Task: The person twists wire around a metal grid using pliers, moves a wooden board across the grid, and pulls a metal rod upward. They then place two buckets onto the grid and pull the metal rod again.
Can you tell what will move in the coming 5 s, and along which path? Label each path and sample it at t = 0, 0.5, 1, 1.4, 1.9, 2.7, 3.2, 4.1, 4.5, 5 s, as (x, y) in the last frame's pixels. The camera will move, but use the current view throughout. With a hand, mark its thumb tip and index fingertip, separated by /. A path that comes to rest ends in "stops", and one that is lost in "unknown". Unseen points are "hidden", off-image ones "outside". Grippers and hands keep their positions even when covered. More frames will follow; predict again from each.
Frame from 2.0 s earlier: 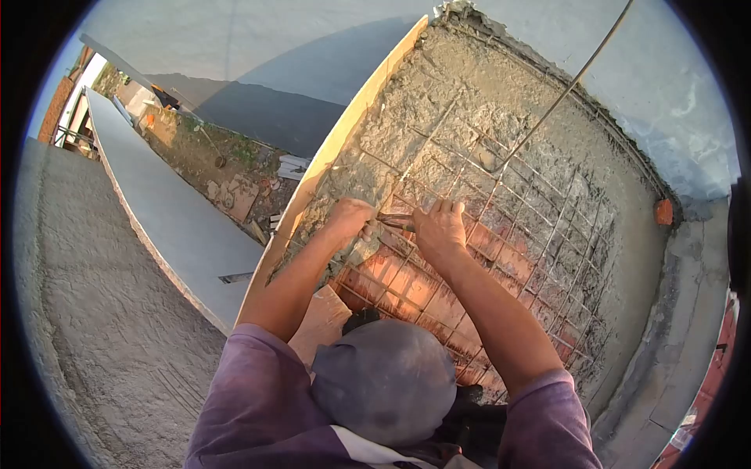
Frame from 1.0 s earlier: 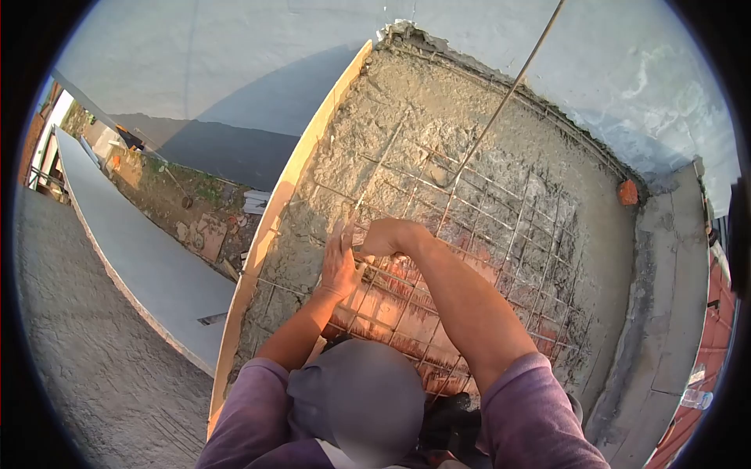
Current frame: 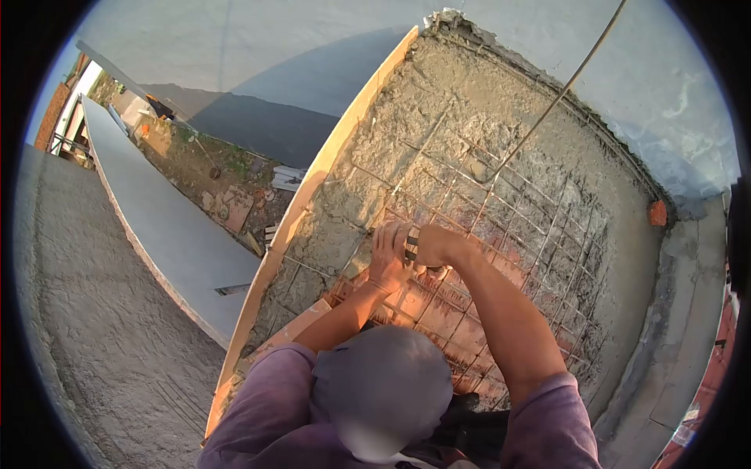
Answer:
pliers with yellow-green banded handles: (412, 246) (412, 248) (429, 254) (414, 233) (418, 242) (440, 273) (469, 292) (513, 234) (433, 249) (486, 326)
left hand: (412, 255)/(411, 226) (416, 252)/(414, 224) (414, 254)/(416, 234) (415, 247)/(419, 221) (419, 253)/(419, 240) (435, 273)/(428, 236) (467, 262)/(466, 267) (365, 291)/(375, 293) (363, 376)/(372, 373) (347, 375)/(350, 370)
right hand: (415, 275)/(424, 266) (417, 272)/(425, 270) (457, 250)/(458, 236) (424, 242)/(432, 223) (428, 249)/(432, 244) (454, 297)/(461, 284) (456, 310)/(458, 313) (503, 249)/(501, 249) (432, 269)/(438, 247) (493, 340)/(501, 314)

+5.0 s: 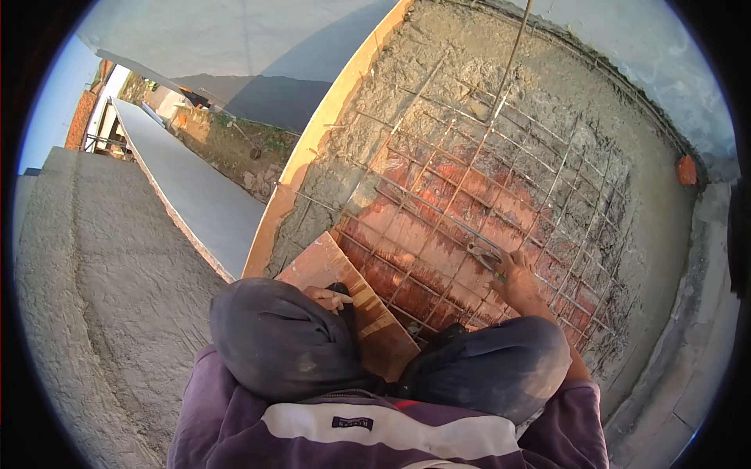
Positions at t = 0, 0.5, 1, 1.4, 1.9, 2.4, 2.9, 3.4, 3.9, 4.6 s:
thin tie wire: hidden (374, 132) (409, 160) (400, 187) (404, 216) (411, 213) (413, 218) (414, 219) (412, 207) (395, 215)
left hand: (338, 302)/(346, 300) (329, 105)/(349, 102) (352, 167)/(367, 161) (359, 188)/(369, 193) (384, 217)/(384, 221) (384, 211)/(387, 203) (383, 216)/(388, 210) (385, 217)/(388, 206) (382, 211)/(390, 207) (404, 207)/(401, 206)
right hand: (495, 278)/(503, 249) (387, 146)/(397, 159) (458, 174)/(456, 167) (453, 182)/(441, 165) (426, 218)/(428, 217) (429, 229)/(436, 226) (432, 237)/(437, 234) (436, 231)/(440, 228) (429, 219)/(431, 217) (390, 235)/(387, 233)

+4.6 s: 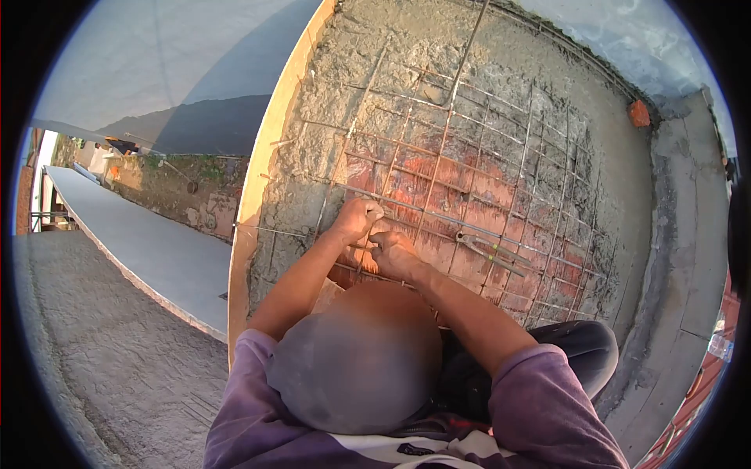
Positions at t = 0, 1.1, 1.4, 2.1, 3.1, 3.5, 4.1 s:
pliers with yellow-green banded handles: (488, 251) (482, 246) (470, 248) (387, 205) (408, 215) (417, 228) (409, 220)
left hand: (382, 215)/(377, 214) (373, 226)/(371, 216) (390, 240)/(389, 245) (414, 229)/(408, 235) (405, 222)/(408, 209) (419, 227)/(425, 203) (423, 223)/(423, 207)
right hand: (377, 249)/(372, 248) (494, 255)/(500, 240) (481, 259)/(480, 246) (409, 204)/(413, 190) (429, 220)/(433, 198) (436, 230)/(443, 215) (429, 218)/(435, 207)

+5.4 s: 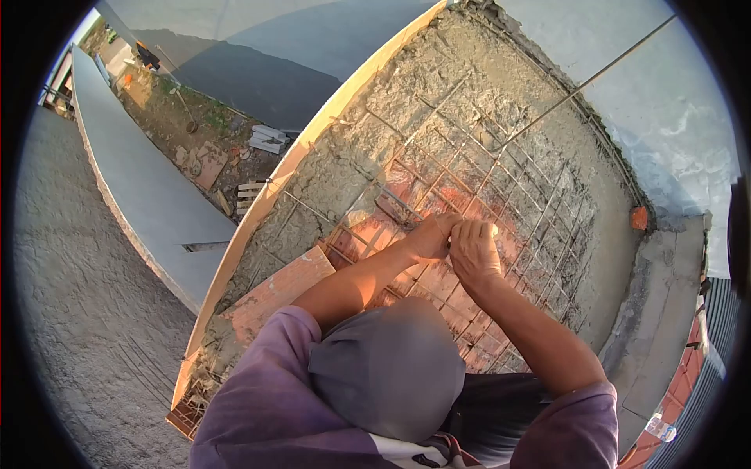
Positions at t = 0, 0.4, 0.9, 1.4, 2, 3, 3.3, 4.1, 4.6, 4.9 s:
pliers with yellow-green banded handles: (449, 243) (453, 256) (451, 258) (461, 281) (444, 288) stops
thin tie wire: hidden hidden hidden hidden (457, 229) (459, 224) (488, 224) (500, 236) (514, 238) (524, 246)
left hand: (451, 254)/(461, 233) (444, 257)/(457, 239) (452, 262)/(465, 244) (450, 286)/(449, 277) (451, 229)/(446, 235) (433, 231)/(432, 233) (468, 231)/(470, 221) (478, 230)/(473, 230) (434, 241)/(431, 233) (332, 335)/(329, 320)
right hand: (462, 250)/(470, 236) (458, 259)/(467, 255) (457, 267)/(466, 257) (476, 287)/(479, 279) (478, 238)/(477, 231) (491, 228)/(482, 225) (516, 236)/(506, 232) (529, 253)/(522, 248) (522, 258)/(520, 251) (534, 258)/(530, 249)

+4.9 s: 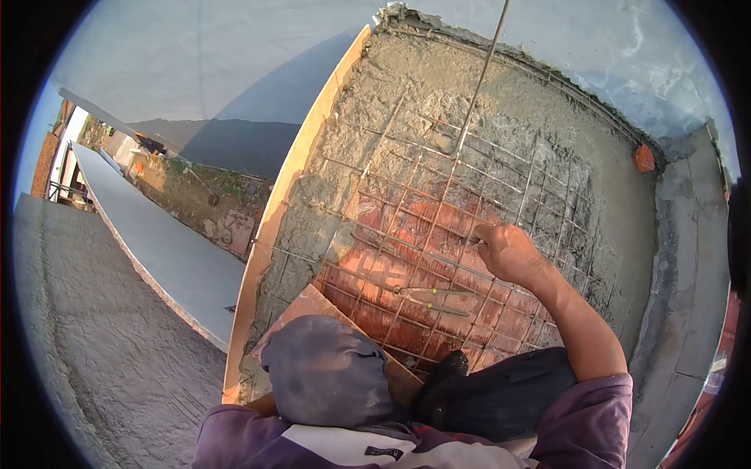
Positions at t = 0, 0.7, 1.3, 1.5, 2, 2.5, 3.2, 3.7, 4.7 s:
thin tie wire: (472, 239) (466, 246) (461, 259) (463, 257) (460, 223) (471, 230) (479, 232) (499, 224) (495, 225)
left hand: (332, 357)/(330, 344) (329, 386)/(326, 372) (325, 389)/(326, 370) (328, 383)/(330, 369) (343, 308)/(344, 297) (356, 304)/(361, 279) (357, 307)/(361, 275) (358, 307)/(365, 277) (357, 283)/(366, 251)
right hand: (485, 248)/(480, 239) (482, 252)/(478, 243) (467, 260)/(466, 256) (471, 262)/(470, 256) (472, 229)/(466, 222) (482, 235)/(481, 230) (490, 238)/(485, 234) (510, 234)/(503, 225) (504, 232)/(500, 226)

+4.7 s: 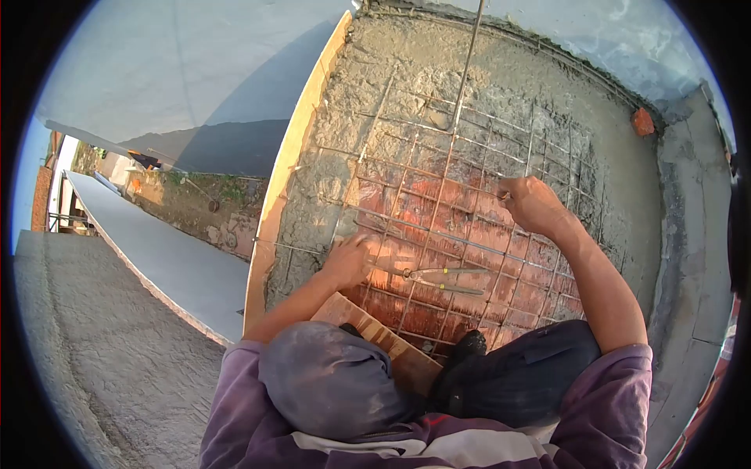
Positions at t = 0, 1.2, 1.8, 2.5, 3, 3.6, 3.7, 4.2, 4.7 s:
thin tie wire: (502, 196) (500, 198) (526, 197) (555, 180) (555, 175) (542, 211) (543, 211) (550, 196) (525, 168)
left hand: (364, 270)/(371, 237) (373, 241)/(379, 223) (387, 280)/(392, 248) (390, 289)/(394, 259) (387, 280)/(393, 256) (348, 319)/(349, 318) (363, 335)/(363, 336) (414, 310)/(405, 309) (466, 172)/(465, 167)
right hand: (512, 203)/(507, 197) (511, 204)/(503, 199) (539, 204)/(528, 200) (564, 192)/(559, 188) (563, 186)/(559, 184) (541, 215)/(543, 214) (542, 214)/(543, 215) (549, 199)/(550, 199) (531, 174)/(531, 177)

